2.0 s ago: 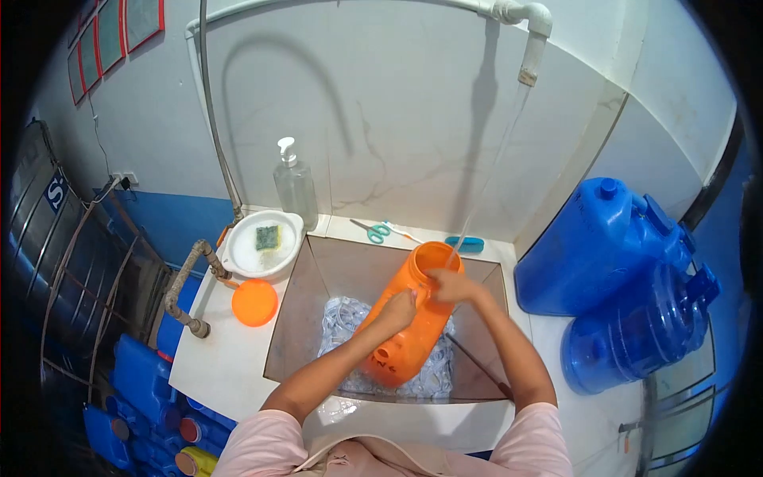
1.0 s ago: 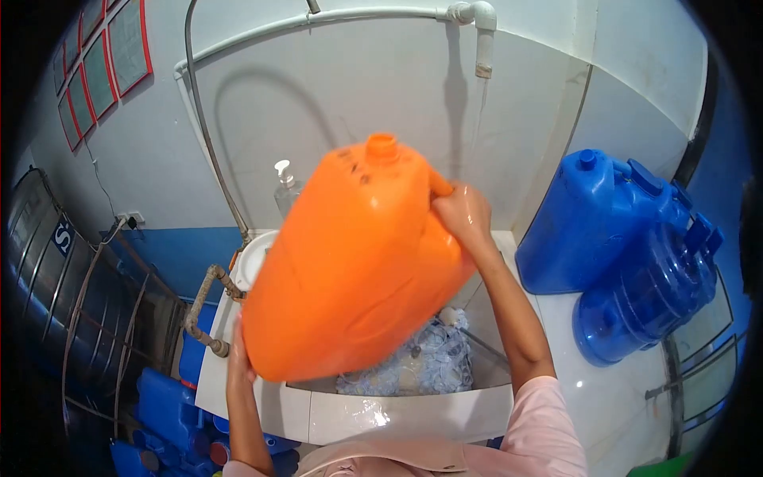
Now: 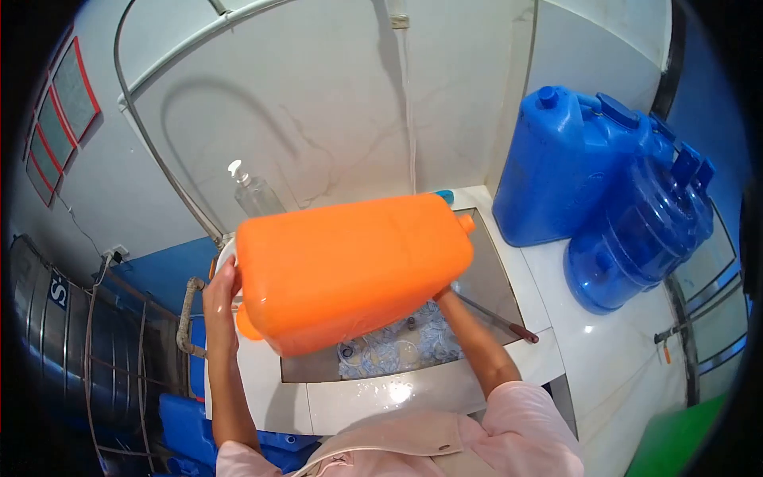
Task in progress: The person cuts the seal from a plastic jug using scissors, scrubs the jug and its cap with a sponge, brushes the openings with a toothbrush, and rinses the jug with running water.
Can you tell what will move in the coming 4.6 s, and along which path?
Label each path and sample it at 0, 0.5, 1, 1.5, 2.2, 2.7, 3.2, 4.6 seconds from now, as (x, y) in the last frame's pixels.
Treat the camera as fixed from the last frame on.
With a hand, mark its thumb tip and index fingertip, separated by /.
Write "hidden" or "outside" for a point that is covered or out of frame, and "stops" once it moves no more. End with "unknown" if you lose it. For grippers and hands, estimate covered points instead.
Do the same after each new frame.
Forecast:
orange plastic jug: (352, 271) (363, 229) (394, 291) (395, 287) (392, 280) (417, 275) (405, 278) (363, 302)
left hand: (226, 267)/(239, 256) (426, 214)/(394, 160) (316, 252)/(307, 248) (389, 270)/(378, 265) (392, 261)/(376, 251) (428, 253)/(432, 236) (403, 266)/(402, 249) (356, 289)/(347, 269)
right hand: (414, 258)/(410, 251) (382, 285)/(377, 278) (452, 254)/(461, 229) (407, 219)/(403, 223) (401, 204)/(396, 210) (405, 202)/(397, 206) (409, 210)/(408, 215) (379, 221)/(378, 213)

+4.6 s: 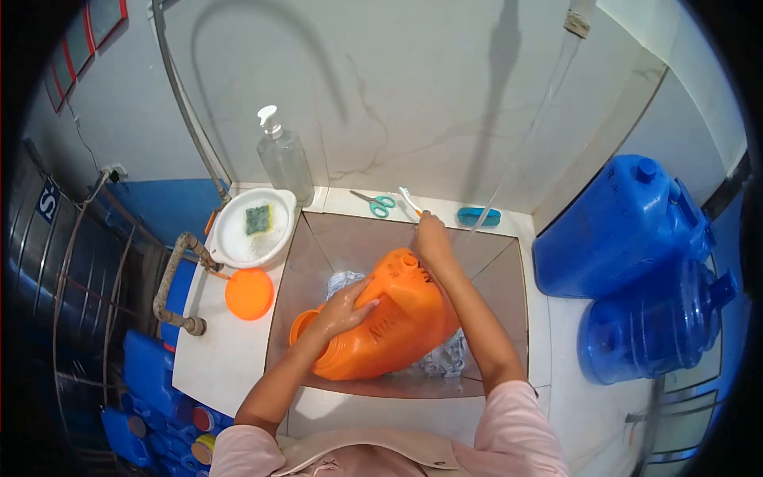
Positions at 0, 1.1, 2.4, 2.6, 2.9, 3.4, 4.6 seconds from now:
white and orange toothbrush: (416, 210) (443, 265) (443, 273) (448, 277) (453, 281) (455, 284) (446, 296)
left hand: (378, 303)/(373, 275) (401, 290)/(388, 270) (396, 310)/(389, 285) (396, 311)/(390, 286) (398, 309)/(391, 284) (403, 314)/(396, 288) (394, 322)/(392, 295)
right hand: (420, 226)/(421, 215) (461, 289)/(455, 263) (459, 275)/(460, 271) (468, 279)/(472, 278) (471, 288)/(476, 285) (468, 281)/(472, 288) (454, 302)/(457, 304)

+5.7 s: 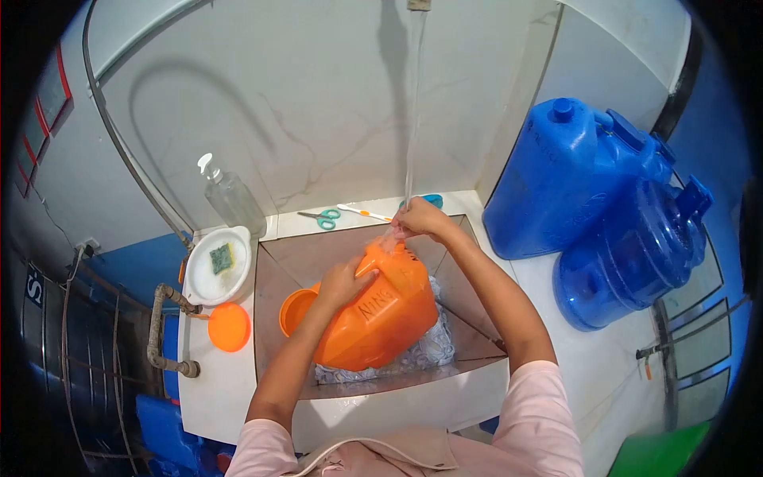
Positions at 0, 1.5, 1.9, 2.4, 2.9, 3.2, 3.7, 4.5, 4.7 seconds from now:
orange plastic jug: (370, 310) (377, 310) (385, 295) (385, 296) (337, 254) (288, 267) (332, 274) (415, 242) (420, 240)
left hand: (377, 273)/(364, 258) (358, 256)/(349, 251) (372, 270)/(358, 281) (340, 292)/(346, 298) (264, 327)/(286, 316) (178, 355)/(205, 335) (160, 331)/(183, 307) (169, 297)/(170, 298) (164, 299)/(167, 300)
right hand: (398, 216)/(395, 223) (397, 211)/(389, 215) (403, 205)/(398, 214) (387, 276)/(387, 245) (378, 165)/(387, 128) (382, 175)/(391, 167) (450, 240)/(431, 228) (424, 305)/(399, 292) (428, 303)/(404, 291)

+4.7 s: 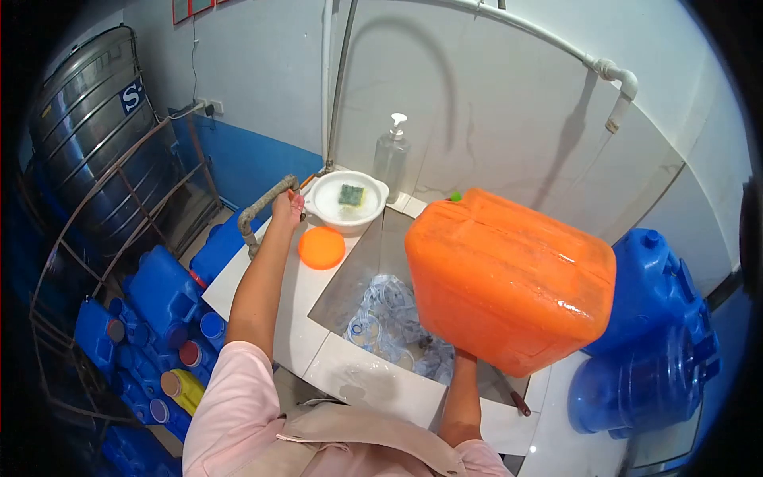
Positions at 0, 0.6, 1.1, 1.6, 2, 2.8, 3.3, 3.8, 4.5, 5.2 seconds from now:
orange plastic jug: (509, 280) (513, 285) (502, 282) (491, 262) (486, 280) (462, 361) stops
large orange lid: (321, 247) (321, 247) (321, 247) (321, 247) (327, 244) (410, 239) (474, 295) (477, 287) (507, 268) (501, 265)
small orange cap: hidden hidden hidden hidden hidden (338, 255) (338, 255) (338, 255) (338, 255) (432, 269)
left hand: (286, 188)/(289, 190) (291, 193)/(290, 189) (295, 198)/(294, 194) (337, 206)/(358, 195) (345, 258)/(324, 231) (406, 211)/(427, 231) (484, 269)/(485, 273) (504, 271)/(504, 272) (416, 257)/(426, 244) (410, 252)/(409, 253)
right hand: (490, 328)/(478, 309) (489, 327)/(479, 310) (487, 327)/(477, 310) (489, 321)/(478, 302) (533, 342)/(525, 323) (508, 337)/(506, 318) (508, 253)/(501, 256) (515, 248)/(508, 252) (491, 287)/(488, 279) (491, 290)/(487, 280)

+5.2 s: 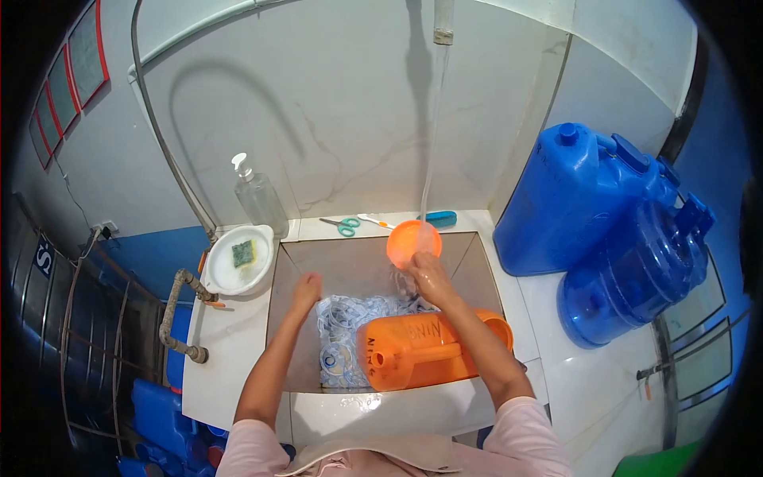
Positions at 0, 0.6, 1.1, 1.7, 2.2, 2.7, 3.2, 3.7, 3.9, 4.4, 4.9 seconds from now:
orange plastic jug: (432, 349) (432, 349) (432, 349) (432, 349) (432, 349) (432, 349) (432, 349) (432, 349) (432, 349) (435, 348) (360, 336)
large orange lid: (414, 244) (453, 261) (435, 259) (421, 256) (421, 253) (425, 251) (420, 248) (423, 247) (421, 248) (415, 249) (413, 266)
small orange cap: (348, 284) (422, 253) hidden hidden (382, 357) (383, 356) (386, 359) (386, 359) (384, 359) (379, 358) (276, 324)
left hand: (320, 279)/(321, 279) (421, 254)/(425, 252) (422, 242)/(426, 243) (397, 253)/(393, 256) (387, 358)/(374, 348) (390, 354)/(374, 351) (396, 374)/(387, 349) (389, 355)/(378, 345) (403, 374)/(397, 357) (421, 361)/(428, 351) (327, 336)/(330, 324)
right hand: (413, 277)/(403, 270) (465, 254)/(462, 248) (420, 268)/(420, 262) (413, 273)/(409, 266) (409, 270)/(408, 264) (409, 268)/(407, 264) (406, 268)/(404, 264) (408, 267)/(406, 264) (408, 269)/(407, 266) (409, 257)/(405, 250) (405, 255)/(407, 254)

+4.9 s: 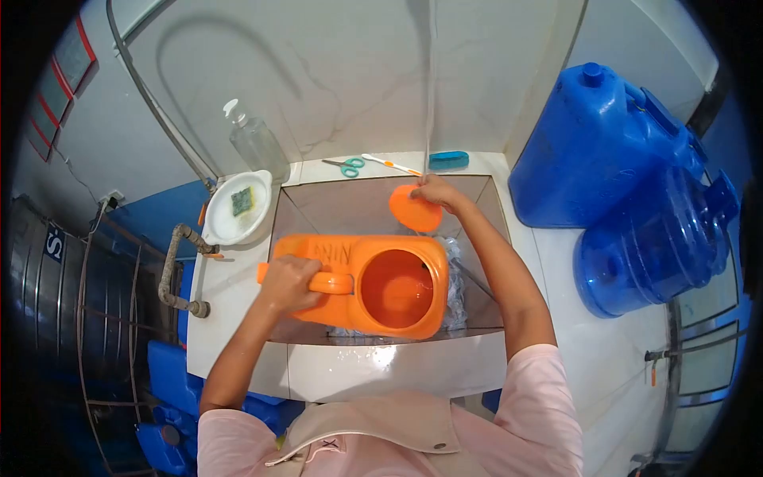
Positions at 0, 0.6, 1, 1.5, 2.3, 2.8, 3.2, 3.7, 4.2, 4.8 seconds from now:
orange plastic jug: (360, 284) (314, 273) (320, 264) (320, 251) (324, 256) (372, 254) (375, 266) (378, 273) (385, 269) (380, 259)
large orange lid: (415, 209) (422, 209) (423, 210) (416, 209) (442, 238) (460, 237) (416, 258) (413, 277) (433, 254) (448, 305)
small orange cap: (262, 273) (186, 230) (187, 203) (208, 182) (220, 169) (289, 227) (303, 254) (302, 265) (308, 263) (313, 176)
left hand: (318, 285)/(320, 272) (236, 257)/(229, 250) (239, 232)/(228, 229) (262, 226)/(252, 219) (270, 218)/(260, 217) (349, 239)/(347, 233) (360, 259)/(356, 252) (357, 275)/(355, 268) (367, 264)/(367, 249) (372, 183)/(374, 198)
right hand: (409, 197)/(412, 196) (415, 206)/(405, 195) (412, 193)/(410, 195) (408, 200)/(407, 185) (433, 228)/(435, 217) (487, 212)/(477, 208) (410, 287)/(394, 241) (410, 310)/(385, 267) (408, 267)/(424, 222) (451, 343)/(420, 279)

